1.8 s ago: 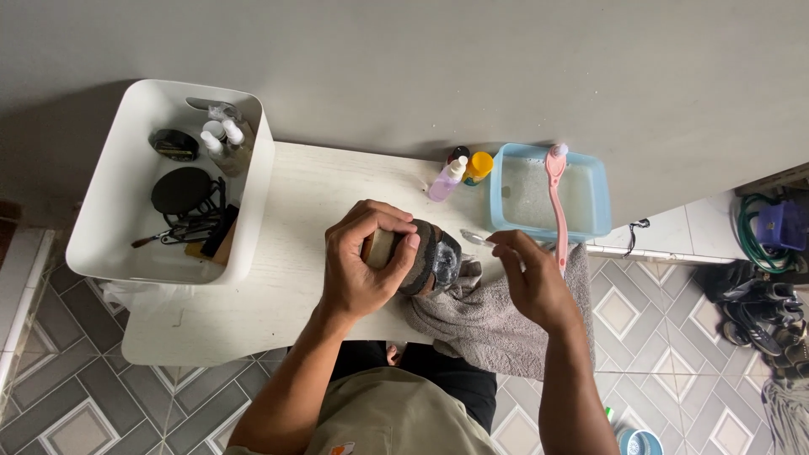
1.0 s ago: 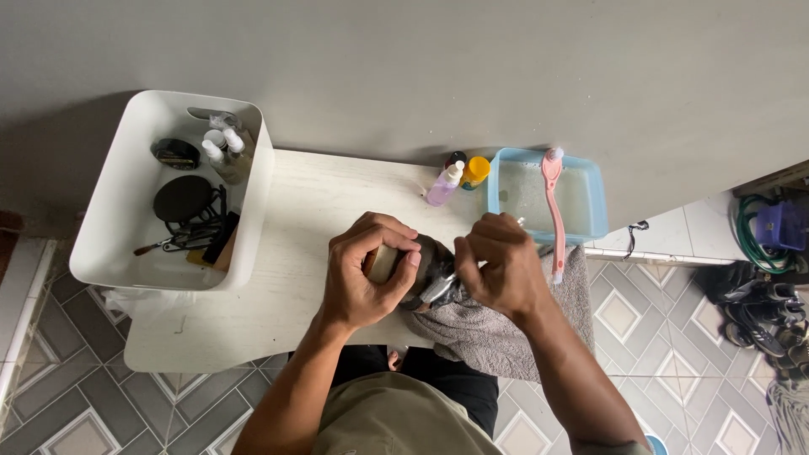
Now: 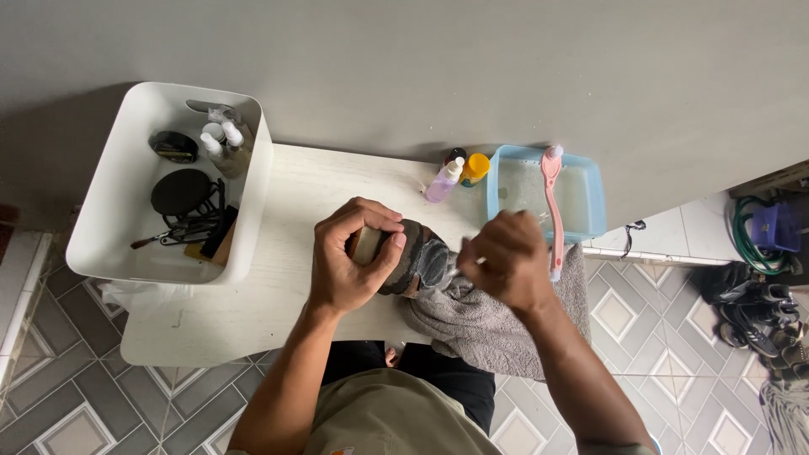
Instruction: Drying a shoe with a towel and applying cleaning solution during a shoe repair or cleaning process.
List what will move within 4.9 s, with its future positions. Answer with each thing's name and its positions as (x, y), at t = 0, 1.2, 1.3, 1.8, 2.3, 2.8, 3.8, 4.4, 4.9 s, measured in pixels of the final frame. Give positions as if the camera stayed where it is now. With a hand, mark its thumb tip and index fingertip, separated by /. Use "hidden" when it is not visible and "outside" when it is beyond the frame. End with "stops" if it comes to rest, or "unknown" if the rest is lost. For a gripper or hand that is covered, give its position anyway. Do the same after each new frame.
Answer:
dark brown shoe with cream sole: (403, 257) (404, 257) (404, 261) (407, 272) (400, 281) (398, 280) (387, 263) (392, 256) (403, 260)
clear toothbrush: (470, 260) (475, 250) (476, 256) (472, 261) (471, 256) (470, 254) (542, 192) (529, 212) (483, 263)
left hand: (400, 232)/(400, 233) (403, 235)/(401, 235) (404, 240)/(402, 240) (401, 258)/(400, 259) (394, 278)/(393, 277) (394, 277)/(392, 276) (385, 235)/(383, 238) (393, 227)/(391, 230) (404, 238)/(403, 238)
right hand: (475, 230)/(493, 262) (478, 223)/(497, 257) (478, 216)/(499, 257) (467, 228)/(490, 270) (457, 233)/(478, 274) (461, 227)/(480, 269) (538, 193)/(544, 191) (537, 217)/(532, 216) (500, 229)/(505, 263)

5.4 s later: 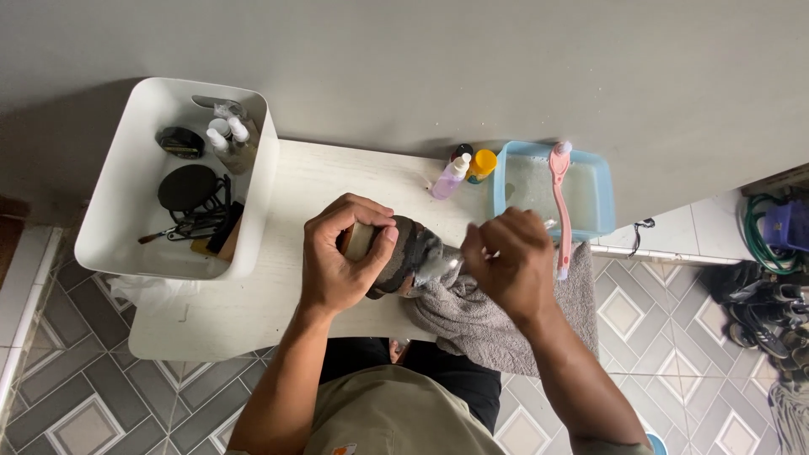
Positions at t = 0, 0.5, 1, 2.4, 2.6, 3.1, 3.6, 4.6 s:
dark brown shoe with cream sole: (397, 254) (389, 251) (387, 252) (391, 258) (389, 260) (400, 261) (427, 274) (427, 276)
clear toothbrush: (468, 254) (470, 247) (466, 239) (452, 208) (443, 212) stops
gray towel: (501, 322) (501, 322) (501, 322) (501, 322) (501, 322) (510, 312) (531, 301) (550, 304)
left hand: (394, 229)/(393, 230) (385, 225)/(385, 228) (382, 222)/(381, 226) (384, 236)/(385, 238) (384, 234)/(384, 235) (396, 238)/(396, 239) (436, 259)/(434, 261) (435, 262)/(434, 262)
right hand: (479, 218)/(494, 259) (490, 211)/(496, 249) (491, 215)/(491, 242) (454, 196)/(462, 218) (448, 218)/(446, 214) (468, 269)/(462, 267) (464, 289)/(459, 286) (461, 292)/(458, 249)

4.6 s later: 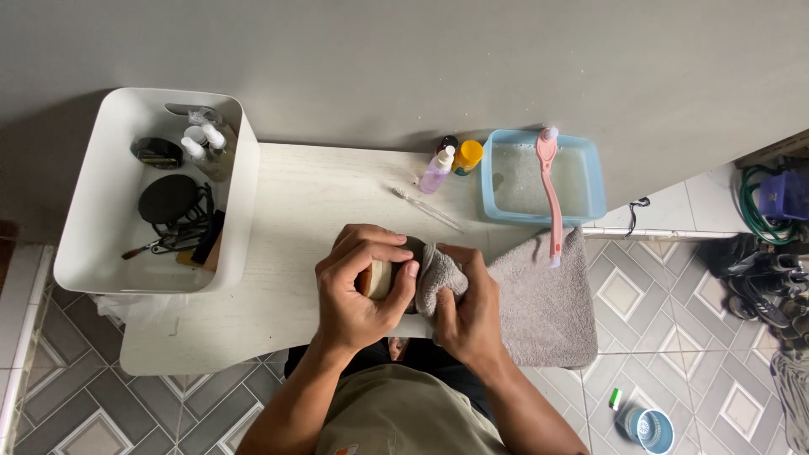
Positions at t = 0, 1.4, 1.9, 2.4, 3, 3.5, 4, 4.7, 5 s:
dark brown shoe with cream sole: (407, 276) (405, 280) (393, 265) (388, 267) (395, 267) (395, 266) stops
clear toothbrush: (427, 209) (427, 209) (427, 209) (442, 217) (511, 190) (530, 207) (506, 221) (452, 255) (447, 274)
gray towel: (516, 298) (512, 293) (484, 315) stops
left hand: (414, 260)/(413, 261) (406, 265)/(404, 265) (382, 247)/(382, 249) (381, 249)/(378, 251) (392, 249)/(390, 249) (389, 247)/(388, 248) (386, 246)/(385, 246) stops
right hand: (446, 288)/(441, 246) (472, 225)/(452, 247) (439, 237)/(429, 224) (460, 226)/(451, 216) (520, 198)/(511, 190) (548, 224)/(536, 214) (532, 235)/(514, 232) (468, 267)/(469, 268) (469, 263)/(473, 273)

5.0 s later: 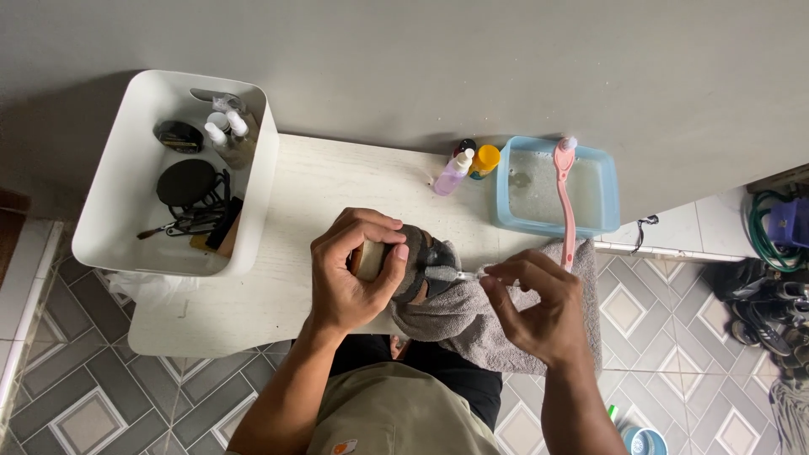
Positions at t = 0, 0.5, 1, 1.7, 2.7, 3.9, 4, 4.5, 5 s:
dark brown shoe with cream sole: (407, 263) (413, 268) (408, 268) (399, 263) (401, 275) (401, 279) (398, 275) (398, 271) (406, 271)
clear toothbrush: (470, 276) (476, 272) (485, 265) (480, 259) (465, 249) (455, 277) (461, 253) (437, 206) (437, 206)
gray towel: (497, 318) (497, 318) (497, 318) (497, 318) (497, 318) (497, 318) (497, 318) (497, 318) (525, 318)
left hand: (401, 242)/(401, 244) (409, 250)/(408, 251) (403, 250)/(402, 251) (395, 244)/(394, 246) (396, 263)/(395, 265) (397, 265)/(394, 266) (393, 262)/(392, 263) (392, 253)/(391, 252) (403, 253)/(402, 252)
right hand: (486, 265)/(489, 275) (513, 220)/(521, 254) (515, 225)/(524, 253) (508, 226)/(516, 251) (471, 221)/(491, 252) (466, 229)/(489, 261) (473, 217)/(490, 251) (450, 231)/(450, 204) (436, 306)/(443, 309)

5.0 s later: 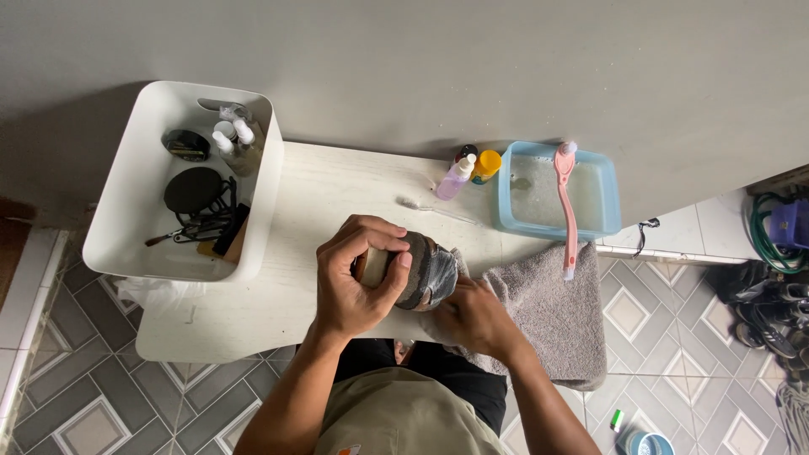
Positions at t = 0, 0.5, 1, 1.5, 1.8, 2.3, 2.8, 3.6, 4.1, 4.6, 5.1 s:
dark brown shoe with cream sole: (411, 270) (448, 278) (468, 289) (461, 291) (465, 291) (464, 289) (461, 291) (483, 297) (480, 285) (464, 278) (469, 270)
gray towel: (526, 313) (536, 290) (555, 298) (559, 305) (553, 307) (552, 304) (549, 306) (551, 308) (549, 305) (535, 299) (541, 300)
left hand: (407, 253)/(406, 252) (451, 265)/(449, 267) (477, 282)/(476, 281) (499, 302)/(496, 297) (500, 309)/(497, 307) (499, 306)/(494, 303) (505, 317)/(502, 315) (495, 298)/(492, 294) (495, 278)/(493, 278) (461, 258)/(460, 260) (469, 247)/(466, 248)
right hand: (439, 309)/(446, 312) (525, 317)/(523, 296) (495, 333)/(507, 326) (511, 301)/(495, 291) (510, 297)/(504, 280) (500, 304)/(494, 288) (512, 290)/(496, 286) (508, 288)/(493, 295) (500, 294)/(480, 312) (510, 284)/(491, 282) (498, 289)/(475, 296)

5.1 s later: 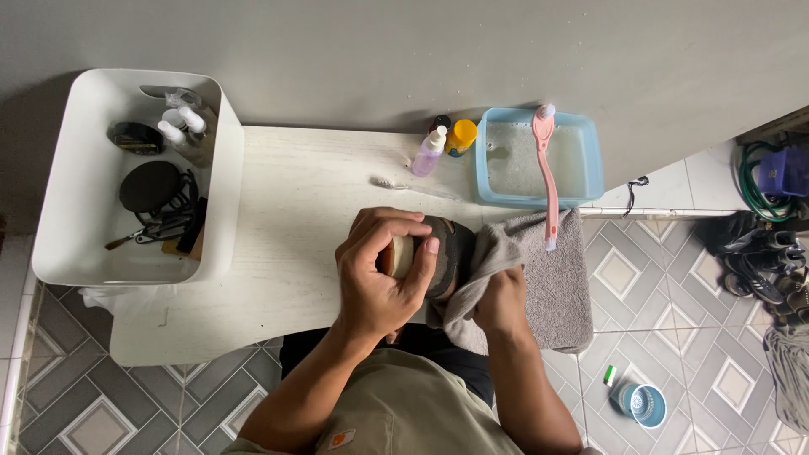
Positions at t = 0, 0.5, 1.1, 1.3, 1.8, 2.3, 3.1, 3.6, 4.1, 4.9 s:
dark brown shoe with cream sole: (430, 257) (410, 228) (403, 249) (410, 251) (402, 274) (355, 279) (365, 245) (374, 240) (376, 225) (338, 204)
gray towel: (518, 276) (500, 276) (504, 273) (504, 269) (515, 270) (510, 275) stops
left hand: (428, 233)/(426, 234) (409, 201)/(407, 202) (393, 216)/(396, 217) (405, 233)/(409, 231) (390, 255)/(394, 253) (339, 281)/(345, 276) (219, 441)/(207, 368) unknown
right hand: (472, 269)/(449, 278) (425, 267)/(406, 273) (430, 258)/(421, 262) (434, 271)/(428, 273) (436, 241)/(439, 240) (434, 265)/(432, 251) (372, 291)/(390, 212) (377, 284)/(399, 206) (377, 272)/(400, 190) (347, 245)/(365, 170)

